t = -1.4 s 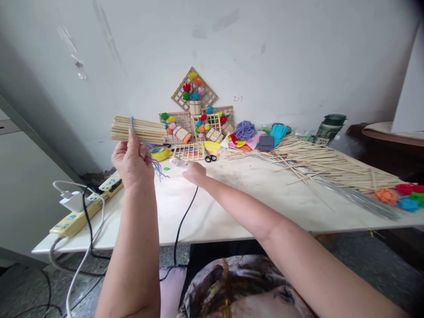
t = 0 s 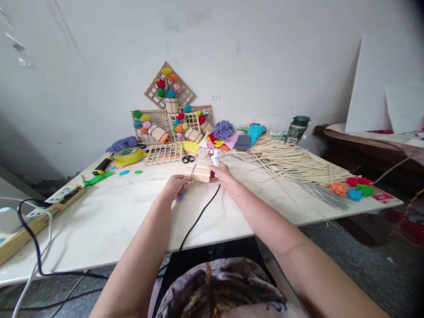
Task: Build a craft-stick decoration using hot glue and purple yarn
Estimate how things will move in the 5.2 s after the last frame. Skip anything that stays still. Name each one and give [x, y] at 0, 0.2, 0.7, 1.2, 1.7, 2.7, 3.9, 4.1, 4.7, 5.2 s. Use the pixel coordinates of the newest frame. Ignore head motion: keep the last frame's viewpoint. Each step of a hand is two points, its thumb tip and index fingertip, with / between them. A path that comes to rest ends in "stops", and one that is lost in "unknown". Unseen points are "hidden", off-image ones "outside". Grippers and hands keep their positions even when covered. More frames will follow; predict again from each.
white hot glue gun: [215, 158] [212, 158] [210, 158] [205, 160] [209, 160] [208, 163] [205, 165] [205, 165] [207, 164] [209, 164]
left hand: [196, 178]/[192, 182] [193, 174]/[189, 178] [188, 167]/[186, 170] [187, 164]/[185, 168] [185, 165]/[185, 169] [184, 165]/[184, 170] [185, 165]/[184, 170] [185, 166]/[184, 171] [185, 169]/[183, 172] [185, 169]/[184, 172]
right hand: [208, 166]/[209, 165] [206, 167]/[208, 165] [205, 167]/[207, 167] [201, 168]/[205, 171] [203, 167]/[205, 169] [203, 166]/[207, 175] [200, 170]/[208, 176] [200, 170]/[207, 176] [201, 170]/[209, 177] [210, 169]/[214, 169]

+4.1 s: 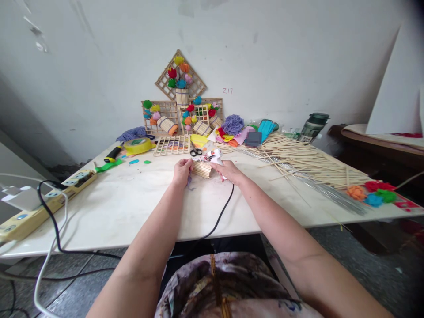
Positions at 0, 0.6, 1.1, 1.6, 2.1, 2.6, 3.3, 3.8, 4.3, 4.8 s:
white hot glue gun: [215, 158] [217, 157] [218, 158] [223, 164] [229, 163] stops
left hand: [193, 158]/[192, 163] [193, 161]/[192, 164] [194, 162]/[192, 164] [194, 161]/[192, 164] [194, 159]/[193, 164] [195, 156]/[194, 160] [192, 166]/[188, 168] [191, 166]/[187, 168] [193, 170]/[189, 173] [193, 174]/[188, 178]
right hand: [209, 163]/[216, 170] [210, 163]/[218, 170] [218, 163]/[223, 164] [224, 171]/[228, 169] [199, 173]/[206, 164] [199, 172]/[204, 166] [199, 173]/[204, 166] stops

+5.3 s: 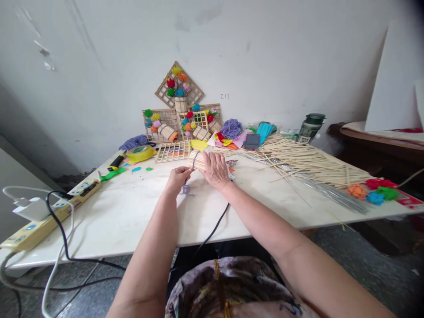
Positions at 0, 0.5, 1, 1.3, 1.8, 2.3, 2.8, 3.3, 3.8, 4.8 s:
wooden craft-stick cylinder: [201, 161] [202, 158] [201, 161] [201, 161] [199, 163] [199, 165] [198, 167] [199, 171] [200, 174] [196, 173]
left hand: [196, 169]/[193, 173] [196, 165]/[195, 169] [196, 166]/[194, 168] [194, 166]/[190, 169] [193, 164]/[189, 170] [194, 165]/[189, 171] [193, 166]/[189, 171] [193, 165]/[189, 171] [193, 165]/[189, 171] [188, 165]/[184, 170]
right hand: [202, 169]/[203, 151] [203, 165]/[205, 149] [202, 168]/[208, 149] [200, 169]/[206, 151] [197, 170]/[205, 155] [195, 172]/[204, 158] [195, 172]/[203, 160] [196, 170]/[201, 162] [197, 168]/[196, 173] [220, 175]/[228, 167]

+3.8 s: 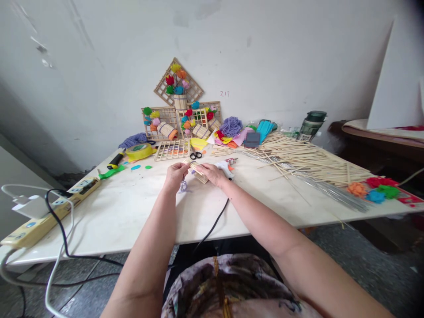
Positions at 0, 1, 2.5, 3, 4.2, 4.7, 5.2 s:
white hot glue gun: [226, 166] [224, 166] [200, 160] [201, 159] [210, 156] [205, 159] [206, 158]
left hand: [192, 163]/[187, 169] [187, 163]/[183, 168] [190, 163]/[188, 168] [187, 164]/[188, 166] [183, 166]/[186, 168] [182, 165]/[185, 168] [181, 166]/[179, 170]
right hand: [195, 166]/[195, 171] [219, 173]/[227, 165] [197, 168]/[198, 161] [199, 167]/[200, 163] [205, 168]/[205, 165] [203, 174]/[203, 172] [202, 171]/[202, 169]

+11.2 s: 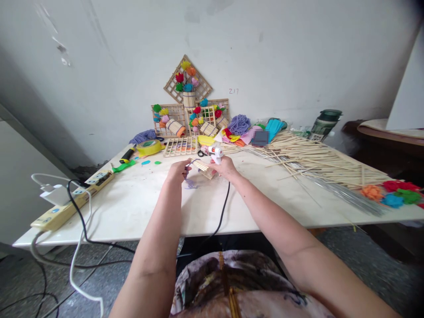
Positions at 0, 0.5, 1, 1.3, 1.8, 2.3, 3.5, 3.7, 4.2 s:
left hand: [191, 160]/[189, 163] [192, 157]/[191, 162] [193, 155]/[192, 160] [191, 156]/[192, 160] [198, 159]/[195, 161] [199, 159]/[196, 160] [199, 162]/[196, 162] [198, 162]/[197, 163] [197, 164]/[199, 165]

